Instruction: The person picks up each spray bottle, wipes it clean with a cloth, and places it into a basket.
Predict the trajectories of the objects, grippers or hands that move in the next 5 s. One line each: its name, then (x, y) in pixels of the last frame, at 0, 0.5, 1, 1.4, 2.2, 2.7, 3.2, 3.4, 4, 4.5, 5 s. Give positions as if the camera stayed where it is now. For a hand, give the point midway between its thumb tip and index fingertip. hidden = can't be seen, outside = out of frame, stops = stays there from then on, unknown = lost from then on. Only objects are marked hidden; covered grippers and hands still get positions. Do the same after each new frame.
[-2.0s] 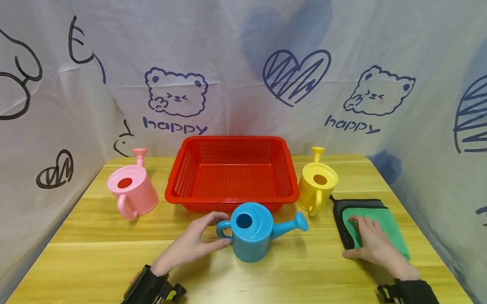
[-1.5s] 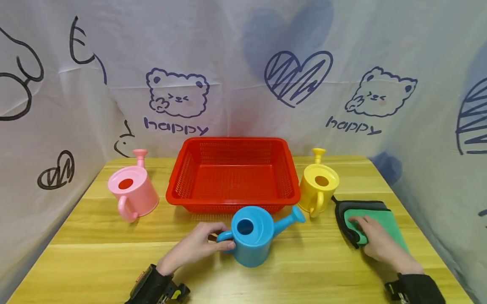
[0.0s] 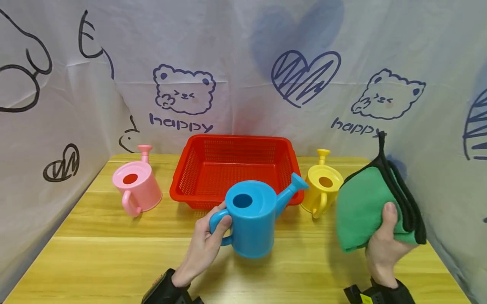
blue watering can: (252, 218) (253, 199) (253, 187) (245, 187) (244, 188) (228, 170) (238, 160) (234, 184) (233, 182) (236, 162) (240, 189)
green cloth with black trim: (375, 204) (312, 200) (286, 187) (271, 182) (270, 182) (262, 193) (256, 197) (263, 192) (264, 191) (253, 201) (268, 186)
left hand: (233, 209) (229, 201) (235, 175) (232, 183) (231, 176) (226, 172) (220, 186) (222, 188) (228, 178) (220, 182) (227, 174)
right hand: (381, 195) (313, 208) (272, 181) (254, 193) (254, 193) (238, 212) (236, 219) (244, 208) (242, 208) (233, 227) (251, 197)

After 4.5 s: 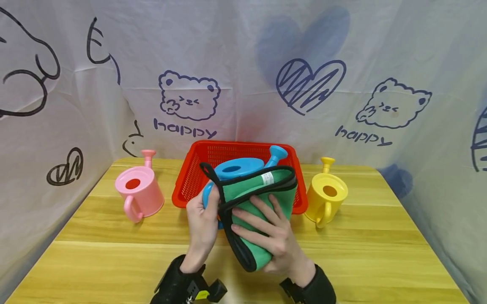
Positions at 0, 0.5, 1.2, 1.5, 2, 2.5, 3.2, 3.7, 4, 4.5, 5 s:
blue watering can: (240, 170) (243, 198) (242, 167) (244, 168) (244, 198) (239, 186) (247, 201) (237, 180) (231, 179) (248, 202) (237, 181)
green cloth with black trim: (257, 211) (272, 196) (263, 207) (261, 208) (274, 196) (272, 200) (276, 195) (270, 201) (268, 204) (277, 194) (271, 202)
left hand: (224, 190) (231, 182) (228, 179) (227, 179) (234, 181) stops
right hand: (236, 236) (254, 206) (239, 229) (239, 232) (256, 208) (246, 217) (258, 206) (246, 219) (241, 224) (260, 204) (246, 219)

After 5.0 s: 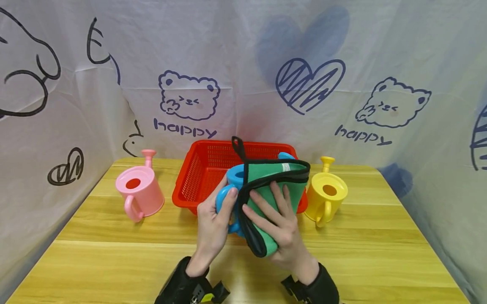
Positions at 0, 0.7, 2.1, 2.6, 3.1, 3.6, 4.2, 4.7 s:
blue watering can: (237, 180) (246, 201) (242, 196) (246, 168) (233, 185) (249, 197) (238, 169) (233, 176)
green cloth with black trim: (270, 201) (275, 193) (272, 198) (263, 209) (265, 205) (277, 197) (256, 213) (266, 205)
left hand: (233, 180) (233, 181) (231, 182) (226, 178) (223, 177) (231, 181) (221, 188) (231, 179)
right hand: (246, 218) (257, 206) (251, 216) (240, 233) (246, 223) (267, 193) (234, 239) (242, 219)

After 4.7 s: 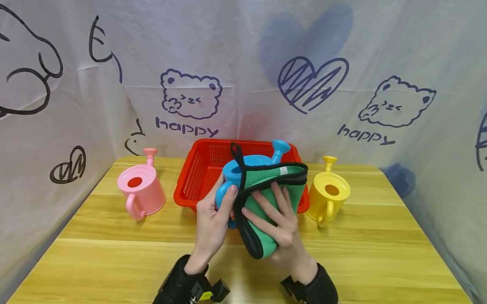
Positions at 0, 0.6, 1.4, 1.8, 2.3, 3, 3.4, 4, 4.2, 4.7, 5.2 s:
blue watering can: (234, 176) (247, 165) (247, 164) (240, 183) (233, 175) (242, 193) (234, 176) (234, 176) (239, 181) (248, 195) (254, 188)
green cloth with black trim: (268, 204) (266, 206) (267, 205) (272, 201) (268, 204) (273, 199) (268, 205) (269, 205) (271, 202) (278, 195) (284, 195)
left hand: (233, 178) (231, 177) (231, 178) (232, 178) (231, 178) (231, 179) (231, 177) (232, 177) (233, 178) (229, 189) (228, 193)
right hand: (244, 218) (242, 224) (244, 221) (249, 214) (243, 219) (252, 213) (244, 219) (245, 217) (247, 215) (263, 199) (273, 199)

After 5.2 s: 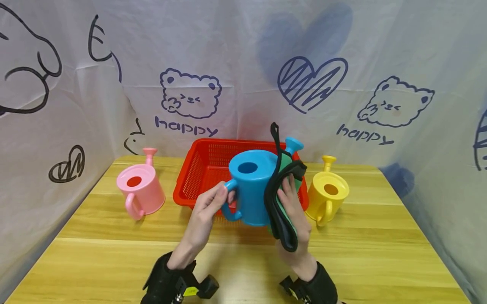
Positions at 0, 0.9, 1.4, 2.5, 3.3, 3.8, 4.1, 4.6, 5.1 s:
blue watering can: (253, 187) (253, 174) (241, 176) (257, 203) (232, 191) (242, 201) (229, 191) (252, 205) (230, 190)
green cloth with black trim: (283, 194) (309, 199) (307, 200) (283, 186) (269, 196) (273, 194) (267, 198) (278, 189) (268, 198)
left hand: (227, 193) (224, 191) (224, 199) (246, 230) (251, 226) (246, 227) (253, 227) (245, 230) (252, 226)
right hand: (272, 198) (314, 194) (313, 196) (274, 189) (250, 211) (257, 206) (247, 217) (265, 197) (247, 216)

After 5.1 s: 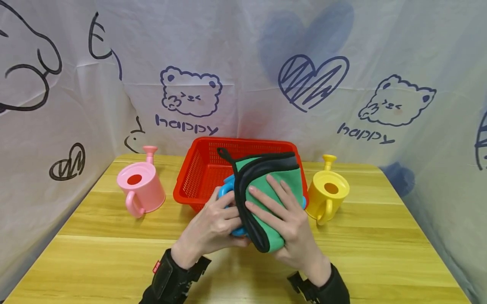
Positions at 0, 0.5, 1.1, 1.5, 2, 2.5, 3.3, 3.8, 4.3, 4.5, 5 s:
blue watering can: (230, 188) (253, 203) (241, 200) (231, 190) (253, 206) (232, 190) (231, 190) (251, 204) (233, 189) (250, 204) (233, 189)
green cloth with black trim: (268, 197) (279, 187) (273, 195) (269, 199) (278, 189) (269, 198) (269, 198) (279, 190) (270, 197) (277, 191) (270, 198)
right hand: (247, 215) (266, 193) (256, 206) (250, 220) (266, 197) (251, 213) (249, 217) (266, 198) (251, 212) (263, 199) (250, 215)

